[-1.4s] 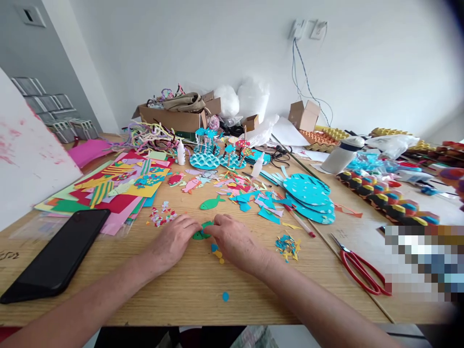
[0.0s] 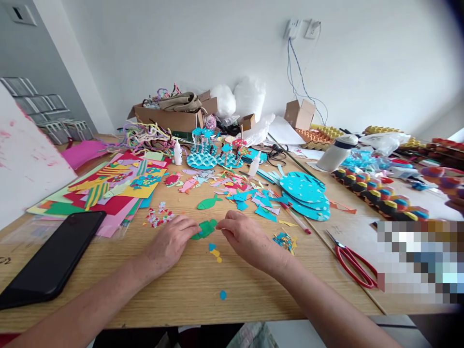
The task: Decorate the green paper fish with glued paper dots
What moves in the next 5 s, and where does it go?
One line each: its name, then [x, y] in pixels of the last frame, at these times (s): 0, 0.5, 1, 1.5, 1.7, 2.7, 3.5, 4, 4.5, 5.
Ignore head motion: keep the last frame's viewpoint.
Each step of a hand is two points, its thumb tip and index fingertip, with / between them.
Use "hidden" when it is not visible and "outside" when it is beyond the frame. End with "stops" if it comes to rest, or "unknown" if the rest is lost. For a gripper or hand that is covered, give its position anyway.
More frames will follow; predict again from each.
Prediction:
yellow paper dot: [219, 260] [219, 260] [219, 260] [219, 260] [219, 260] [216, 255] [217, 254] [218, 251] [212, 249] [206, 242]
left hand: [188, 231]/[202, 231] [188, 241]/[202, 239] [191, 242]/[201, 239] [191, 242]/[201, 239] [190, 242]/[202, 240] [200, 256]/[210, 263] [216, 255]/[216, 260] [222, 252]/[218, 254] [210, 246]/[210, 252] [204, 240]/[204, 246]
right hand: [224, 228]/[216, 232] [226, 245]/[217, 249] [214, 244]/[202, 240] [212, 244]/[201, 239] [215, 244]/[200, 237] [225, 256]/[221, 260] [224, 250]/[221, 255] [222, 251]/[220, 255] [216, 249]/[212, 252] [211, 240]/[208, 244]

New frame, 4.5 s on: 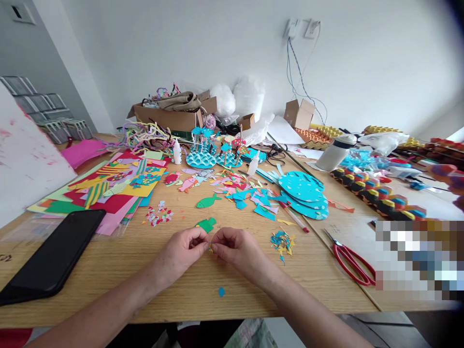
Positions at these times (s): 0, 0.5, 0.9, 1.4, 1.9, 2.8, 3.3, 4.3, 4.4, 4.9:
yellow paper dot: [210, 246] [204, 239] [203, 238] hidden hidden [202, 233] stops
left hand: [209, 244]/[209, 250] [202, 238]/[202, 243] [201, 237]/[201, 242] [186, 232]/[195, 238] [184, 233]/[198, 239] [189, 235]/[202, 239] [186, 235]/[200, 239] [181, 234]/[195, 236] [178, 228]/[189, 229] [182, 232]/[200, 236]
right hand: [214, 247]/[211, 250] [210, 238]/[207, 242] [209, 238]/[205, 243] [208, 232]/[204, 237] [206, 232]/[204, 235] [211, 230]/[206, 232] [206, 232]/[201, 236] [218, 220]/[211, 225] [229, 223]/[221, 227] [240, 253]/[233, 260]

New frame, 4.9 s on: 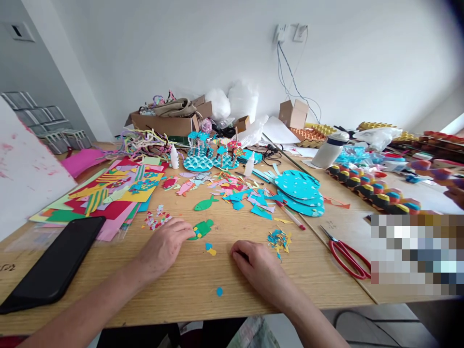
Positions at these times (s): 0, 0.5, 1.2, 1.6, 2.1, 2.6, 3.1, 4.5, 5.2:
left hand: [180, 234]/[198, 238] [190, 234]/[204, 238] [146, 208]/[152, 212] [153, 225]/[161, 227] [153, 224]/[159, 228] [152, 220]/[154, 227] [153, 224]/[154, 228] [179, 226]/[181, 224] [184, 221]/[185, 228]
right hand: [237, 253]/[231, 260] [238, 255]/[232, 262] [244, 274]/[243, 288] [240, 277]/[239, 293] [239, 278]/[239, 294] [239, 278]/[238, 292] [239, 277]/[238, 291] [181, 222]/[182, 224] [191, 221]/[190, 221]

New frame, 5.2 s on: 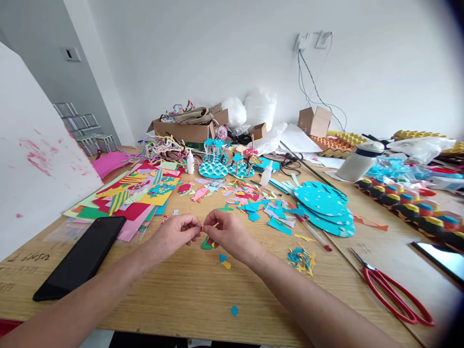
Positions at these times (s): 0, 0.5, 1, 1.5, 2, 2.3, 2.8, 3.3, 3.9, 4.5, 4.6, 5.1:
left hand: [200, 229]/[200, 236] [202, 230]/[201, 240] [207, 231]/[207, 235] [206, 233]/[205, 237] [207, 234]/[206, 240] [210, 234]/[209, 238] [203, 241]/[209, 247] [202, 242]/[212, 248] [203, 243]/[217, 248] [205, 243]/[217, 247] [205, 243]/[216, 248] [204, 245]/[214, 250]
right hand: [206, 230]/[205, 230] [207, 233]/[206, 234] [205, 229]/[208, 234] [211, 234]/[209, 236] [213, 235]/[211, 237] [215, 234]/[215, 238] [223, 239]/[218, 242] [223, 243]/[219, 245] [223, 245]/[218, 245] [223, 242]/[218, 246] [223, 243]/[217, 249] [223, 238]/[217, 242]

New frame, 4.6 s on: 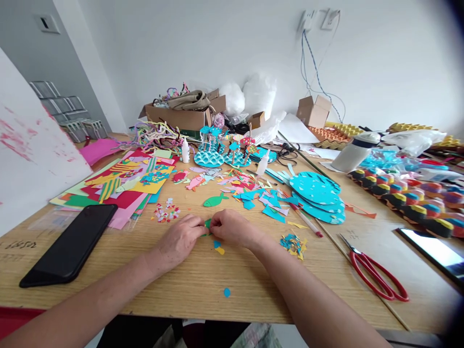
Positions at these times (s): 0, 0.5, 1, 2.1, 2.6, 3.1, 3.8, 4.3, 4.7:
red paper dot: hidden hidden hidden hidden [173, 214] [170, 211] [198, 221] [208, 222] [214, 223]
left hand: [199, 230]/[210, 235] [198, 232]/[208, 237] [198, 234]/[208, 237] [161, 216]/[165, 221] [169, 218]/[171, 221] [169, 214]/[170, 220] [199, 224]/[194, 228] [187, 228]/[188, 232] [179, 227]/[179, 236]
right hand: [217, 230]/[211, 236] [217, 225]/[211, 229] [217, 226]/[211, 229] [219, 214]/[216, 219] [219, 216]/[215, 222] [219, 218]/[215, 223] [202, 224]/[200, 228] [213, 224]/[210, 227] [220, 224]/[217, 227]

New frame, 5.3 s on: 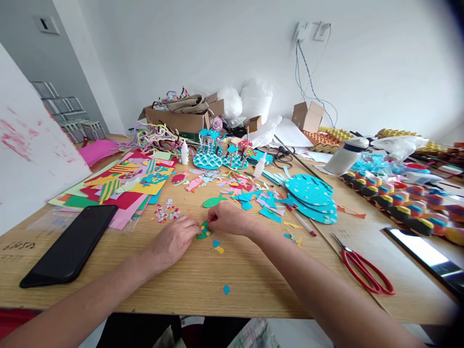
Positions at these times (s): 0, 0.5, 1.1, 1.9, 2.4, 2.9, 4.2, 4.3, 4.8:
left hand: [194, 232]/[204, 238] [194, 234]/[206, 237] [195, 234]/[206, 237] [197, 234]/[206, 238] [198, 234]/[206, 237] [198, 235]/[206, 237] [155, 216]/[160, 220] [154, 211]/[158, 215] [154, 213]/[157, 216]
right hand: [214, 226]/[210, 230] [213, 227]/[210, 229] [213, 227]/[209, 229] [212, 225]/[209, 229] [212, 226]/[208, 228] [211, 224]/[208, 226] [221, 213]/[219, 218] [222, 214]/[220, 219] [220, 217]/[217, 222]

